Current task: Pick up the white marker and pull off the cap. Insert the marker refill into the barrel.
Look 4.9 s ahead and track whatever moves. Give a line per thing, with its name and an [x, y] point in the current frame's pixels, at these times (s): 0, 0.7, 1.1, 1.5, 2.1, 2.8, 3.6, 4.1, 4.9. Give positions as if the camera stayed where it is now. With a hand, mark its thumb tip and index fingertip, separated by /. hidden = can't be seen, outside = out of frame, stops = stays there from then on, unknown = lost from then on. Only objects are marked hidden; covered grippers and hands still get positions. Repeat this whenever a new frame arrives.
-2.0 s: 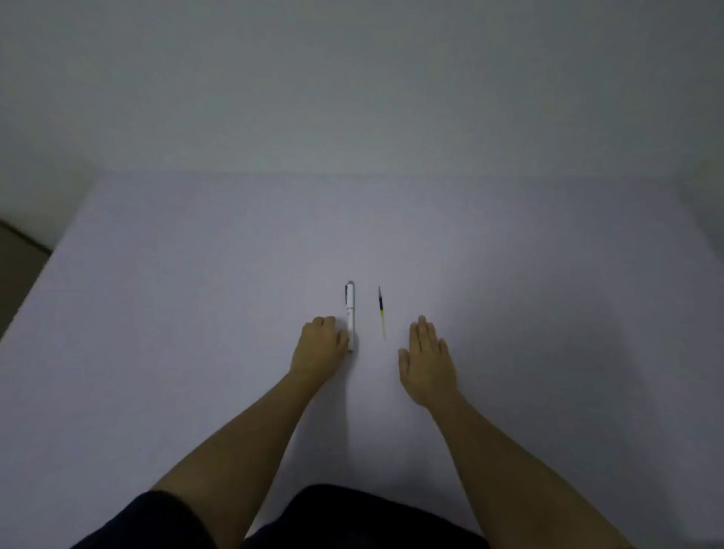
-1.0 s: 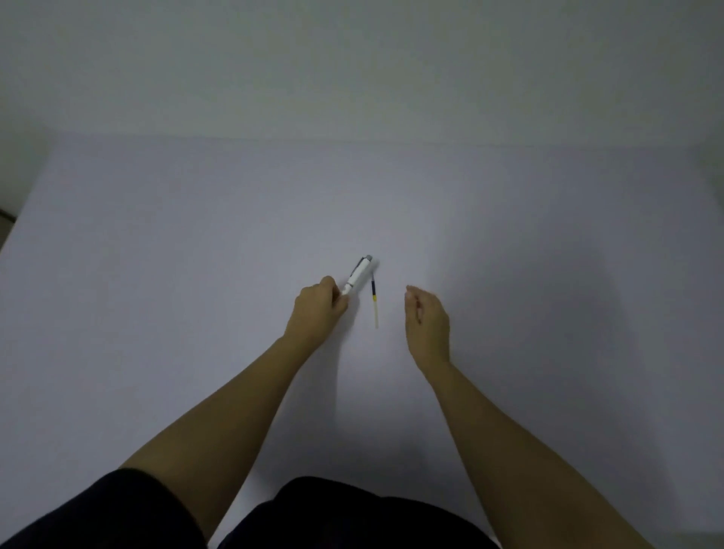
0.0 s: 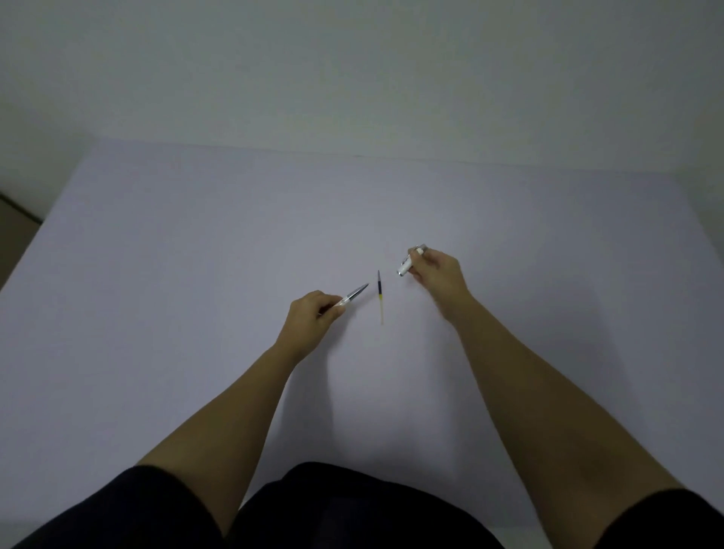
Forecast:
white marker barrel: [336, 306] [342, 296] [347, 281] [360, 273] [361, 272] [359, 262] [363, 259] stops
white marker cap with clip: [411, 261] [409, 315] stops
silver marker tip section: [358, 291] [362, 281] [371, 272] [385, 269] [388, 269] [389, 260] [398, 252] stops
left hand: [341, 305]/[344, 304] [347, 295]/[348, 295] [350, 281]/[353, 277] [362, 273]/[360, 275] [363, 271]/[359, 277] [360, 262]/[361, 263] [365, 258]/[368, 257] [366, 256]/[369, 259] [367, 260]/[368, 267]
right hand: [413, 253]/[405, 260] [411, 303]/[418, 305] [406, 257]/[404, 258] [386, 270]/[387, 270] [386, 270]/[385, 269] [390, 260]/[386, 257] [390, 259]/[389, 250] [390, 257]/[389, 248] [396, 250]/[392, 252]

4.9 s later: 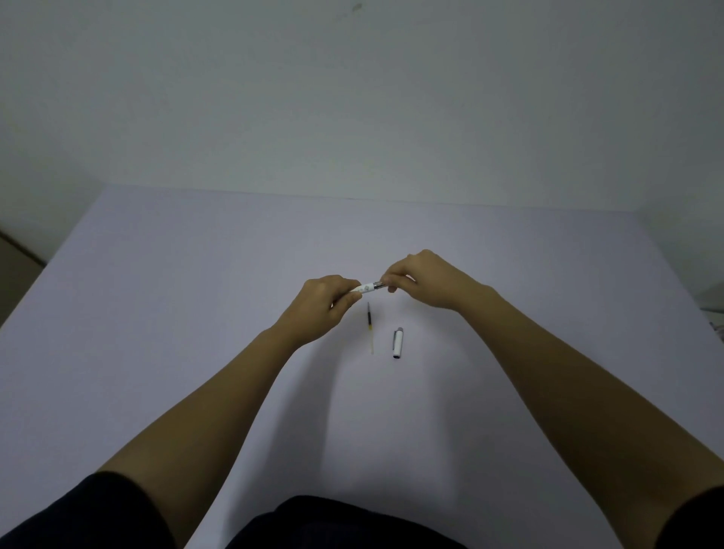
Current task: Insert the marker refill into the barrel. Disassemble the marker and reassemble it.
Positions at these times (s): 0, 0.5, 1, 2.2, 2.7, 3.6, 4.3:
white marker barrel: [355, 291] [355, 291] [353, 291] [340, 293] [347, 291] [332, 298] [322, 282]
silver marker tip section: [385, 284] [388, 283] [384, 282] [414, 342] [407, 340] stops
white refill with dark tip: hidden hidden hidden [359, 281] [368, 280] [384, 303] [381, 325]
left hand: [357, 290]/[358, 296] [357, 290]/[358, 296] [352, 293]/[358, 292] [346, 288]/[356, 282] [357, 288]/[366, 281] [336, 292]/[341, 282] [325, 277]/[329, 273]
right hand: [383, 280]/[380, 283] [382, 286]/[377, 274] [383, 280]/[381, 277] [411, 339]/[418, 341] [411, 307]/[412, 313] [390, 285]/[391, 289] [379, 303]/[385, 309]

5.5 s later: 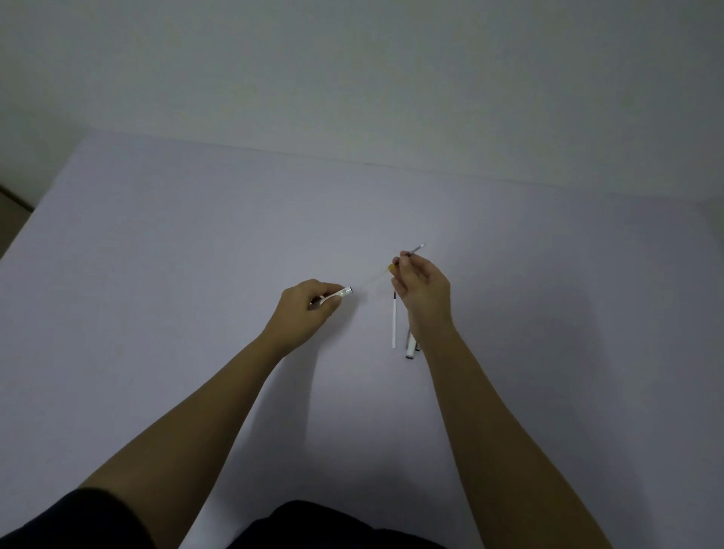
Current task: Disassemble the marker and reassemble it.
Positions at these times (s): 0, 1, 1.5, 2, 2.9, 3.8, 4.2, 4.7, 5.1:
white marker barrel: [334, 297] [354, 278] [356, 275] [357, 272] [352, 275] [349, 286] stops
silver marker tip section: [422, 341] [422, 341] [422, 341] [422, 341] [427, 345] [416, 276] [406, 278] [395, 281] [392, 285]
black and yellow refill: [394, 267] [392, 270] [383, 271] [383, 267] [378, 269] [377, 283] [381, 285] hidden hidden
left hand: [337, 295]/[346, 289] [358, 279]/[366, 270] [360, 275]/[367, 270] [360, 273]/[367, 269] [355, 276]/[360, 272] [352, 286]/[359, 282] [358, 288]/[364, 283] stops
right hand: [403, 259]/[399, 256] [403, 265]/[398, 263] [400, 263]/[391, 260] [432, 334]/[438, 333] [427, 341]/[432, 338] [424, 277]/[425, 273] [413, 278]/[414, 274] [396, 282]/[403, 270] [394, 285]/[394, 284]

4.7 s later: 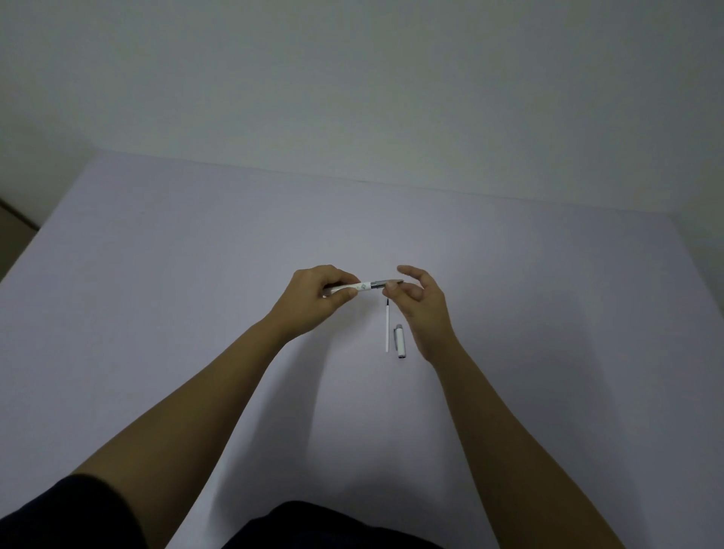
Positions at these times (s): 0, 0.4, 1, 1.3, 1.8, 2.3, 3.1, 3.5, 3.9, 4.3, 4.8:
white marker barrel: [348, 288] [347, 288] [351, 284] [352, 284] [356, 286] [359, 282] [361, 277] stops
silver marker tip section: [386, 283] [382, 286] [388, 281] [390, 280] [392, 283] [393, 278] [400, 274] [397, 272] [399, 273] [404, 272] [397, 271]
left hand: [354, 288]/[361, 283] [352, 289]/[360, 284] [356, 285]/[363, 279] [357, 283]/[364, 277] [359, 286]/[367, 279] [362, 282]/[371, 274] [364, 277]/[373, 269] stops
right hand: [387, 285]/[393, 273] [385, 287]/[385, 286] [390, 288]/[387, 276] [388, 285]/[389, 269] [389, 287]/[391, 273] [396, 277]/[397, 273] [394, 279]/[394, 267] [398, 273]/[397, 270] [397, 274]/[398, 265] [393, 281]/[392, 261] [392, 271]/[390, 257]

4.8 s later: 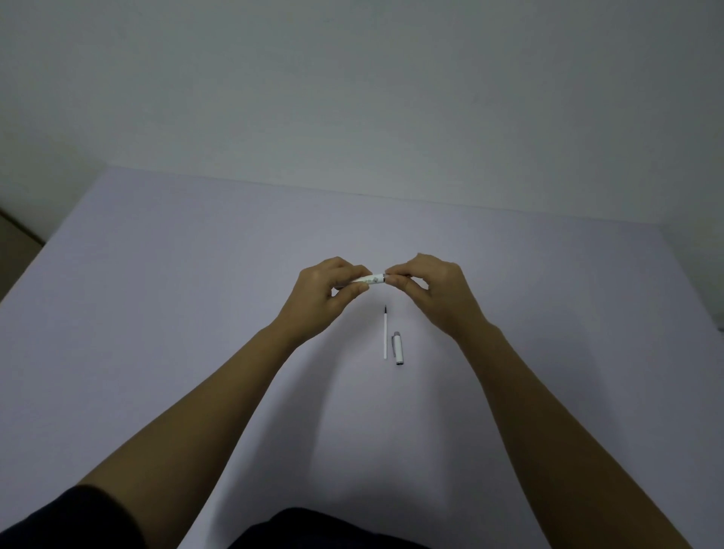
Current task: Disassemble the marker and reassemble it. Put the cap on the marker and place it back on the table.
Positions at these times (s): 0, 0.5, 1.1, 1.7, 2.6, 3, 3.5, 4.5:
white marker barrel: [361, 281] [354, 278] [354, 281] [348, 294] [341, 291] [343, 289] [347, 295] [362, 336]
white marker cap with clip: [397, 348] [397, 348] [403, 350] [408, 300] [404, 277] [384, 278] [383, 282] [369, 302]
silver marker tip section: [394, 277] [392, 272] [392, 275] [383, 288] [374, 284] hidden hidden hidden
left hand: [364, 281]/[372, 272] [357, 277]/[366, 270] [357, 281]/[366, 275] [351, 293]/[359, 288] [343, 289]/[352, 284] [346, 287]/[353, 281] [350, 292]/[353, 287] [364, 332]/[357, 351]
right hand: [389, 278]/[388, 265] [398, 338]/[408, 330] [404, 351]/[409, 350] [400, 304]/[398, 302] [397, 282]/[394, 276] [396, 269]/[375, 276] [391, 275]/[373, 285] [403, 346]/[413, 325]

